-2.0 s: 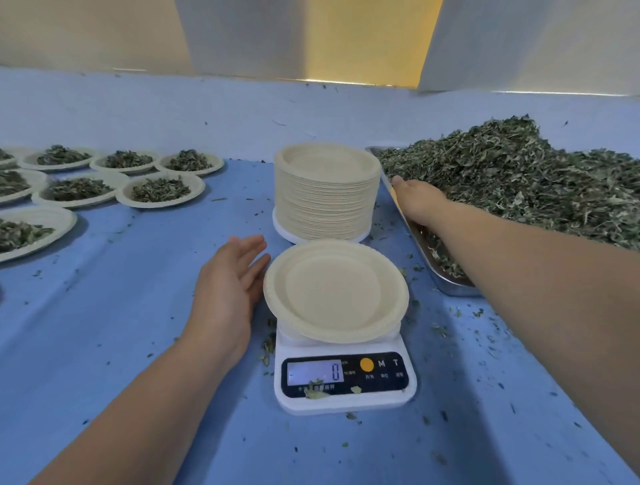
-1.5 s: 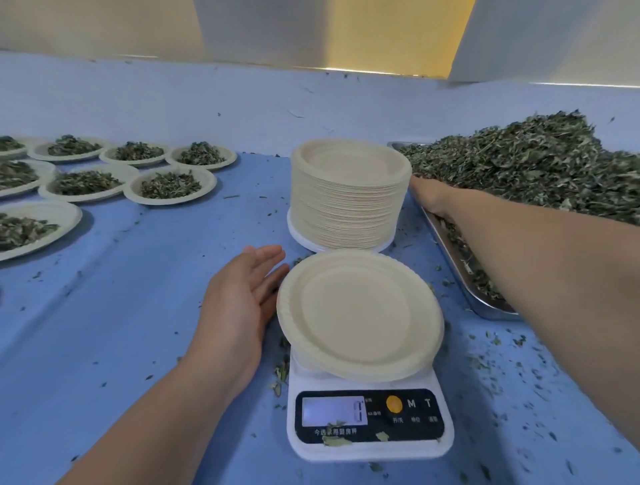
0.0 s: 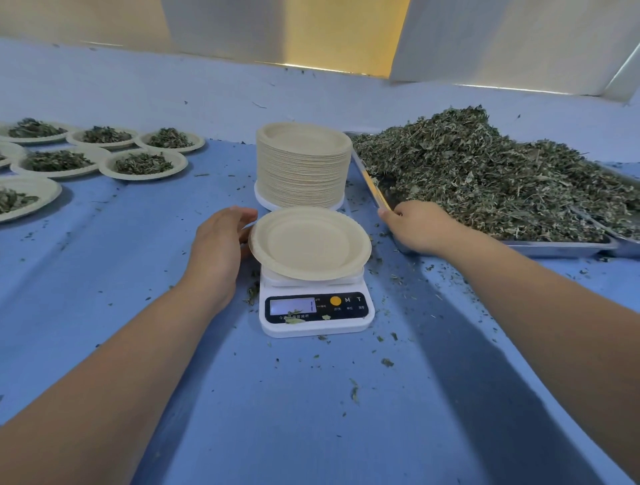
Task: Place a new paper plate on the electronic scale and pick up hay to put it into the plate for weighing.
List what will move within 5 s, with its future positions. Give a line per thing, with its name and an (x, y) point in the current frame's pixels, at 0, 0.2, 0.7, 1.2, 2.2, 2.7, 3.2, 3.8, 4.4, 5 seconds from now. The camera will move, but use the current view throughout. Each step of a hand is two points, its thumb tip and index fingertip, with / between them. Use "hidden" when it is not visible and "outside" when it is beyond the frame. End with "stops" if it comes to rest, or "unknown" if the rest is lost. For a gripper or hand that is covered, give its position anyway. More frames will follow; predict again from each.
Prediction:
handful of dried green hay: hidden (405, 219) (374, 190) (312, 237) stops
left hand: (242, 214)/(258, 217) (236, 214)/(253, 215) (242, 219)/(258, 217) (243, 219)/(259, 218) (244, 221)/(262, 220) (245, 221)/(263, 219) (246, 221)/(264, 219) (246, 220)/(265, 220) (275, 215)/(273, 192) (293, 226)/(294, 211)
right hand: (381, 207)/(404, 229) (402, 186)/(416, 208) (370, 149)/(383, 179) (302, 194)/(298, 206) (385, 210)/(378, 220) (300, 229)/(304, 205) (301, 203)/(300, 203) (315, 200)/(316, 188) (316, 209)/(314, 198) (319, 203)/(313, 193)

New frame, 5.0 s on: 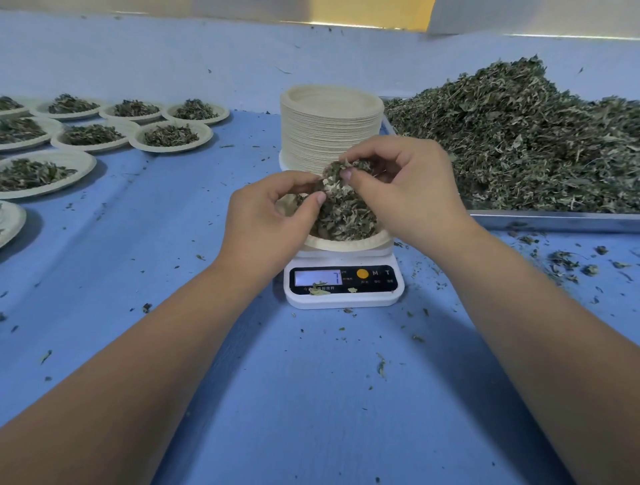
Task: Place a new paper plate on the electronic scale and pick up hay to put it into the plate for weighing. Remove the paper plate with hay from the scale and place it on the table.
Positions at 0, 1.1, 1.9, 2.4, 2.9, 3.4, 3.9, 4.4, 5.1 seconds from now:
beige paper plate: (336, 214) (338, 212) (276, 197) (161, 196) (129, 177) stops
handful of dried green hay: (339, 204) (336, 211) (273, 196) (166, 195) (135, 176) stops
left hand: (318, 194)/(319, 179) (288, 191)/(289, 178) (208, 184)/(220, 156) (74, 191)/(68, 193) (71, 201)/(73, 196) (179, 175)/(180, 139) (330, 120)/(349, 110) (332, 122)/(344, 118) (333, 122)/(348, 126)
right hand: (346, 169)/(340, 157) (391, 199)/(389, 200) (326, 198)/(308, 158) (199, 201)/(201, 195) (166, 188)/(164, 184) (197, 177)/(199, 157) (431, 161)/(421, 151) (451, 193)/(446, 178) (451, 194)/(440, 186)

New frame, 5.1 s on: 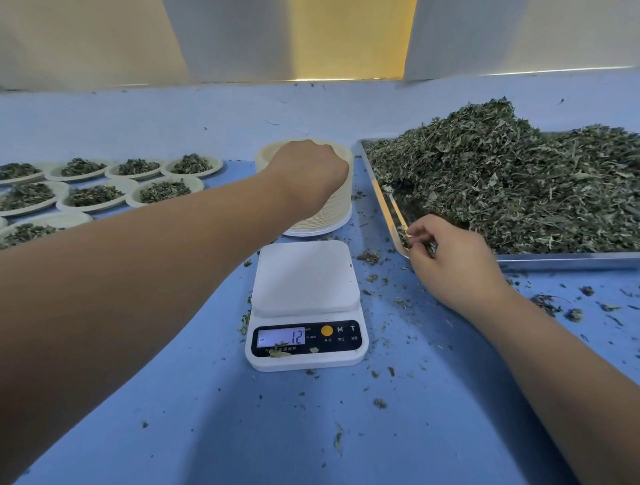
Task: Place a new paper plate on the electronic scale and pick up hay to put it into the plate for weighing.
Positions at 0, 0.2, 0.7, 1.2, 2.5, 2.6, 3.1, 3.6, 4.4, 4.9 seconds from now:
beige paper plate: (304, 156) (304, 156) (305, 155) (311, 135) (300, 275) stops
handful of dried green hay: hidden hidden hidden hidden hidden hidden (410, 228) (343, 191) (304, 271) (304, 271)
left hand: (301, 177)/(312, 182) (299, 173)/(307, 179) (305, 171)/(319, 166) (261, 157)/(275, 144) (224, 265)/(238, 242) (223, 260)/(238, 242) (231, 255)/(248, 240) (233, 246)/(253, 241) (241, 246)/(260, 238) (247, 249)/(265, 234)
right hand: (420, 241)/(409, 232) (420, 241)/(410, 235) (419, 242)/(409, 239) (421, 243)/(411, 237) (420, 219)/(448, 231) (400, 214)/(421, 231) (410, 207)/(416, 225) (333, 163)/(335, 179) (358, 229)/(353, 236) (359, 239)/(355, 244)

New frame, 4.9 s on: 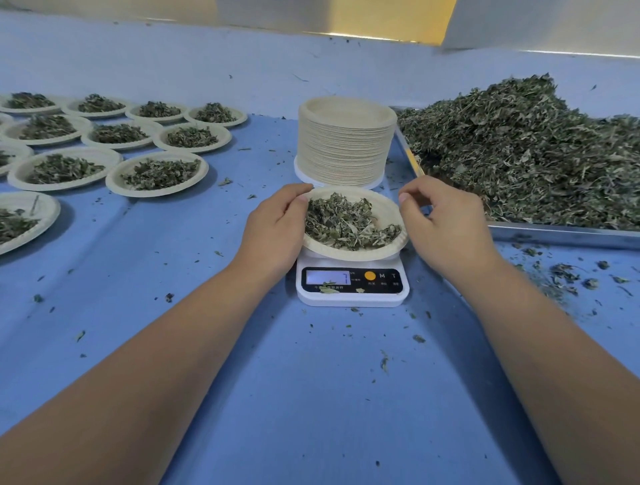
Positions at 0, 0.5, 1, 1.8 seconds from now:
beige paper plate: (351, 223) (351, 223) (354, 224) (221, 221)
handful of dried green hay: (347, 222) (347, 222) (344, 223) (211, 219)
left hand: (296, 195)/(310, 184) (295, 190)/(297, 177) (301, 191)/(300, 183) (141, 190)/(165, 191)
right hand: (407, 194)/(401, 199) (412, 205)/(407, 207) (402, 217)/(404, 200) (276, 219)/(267, 212)

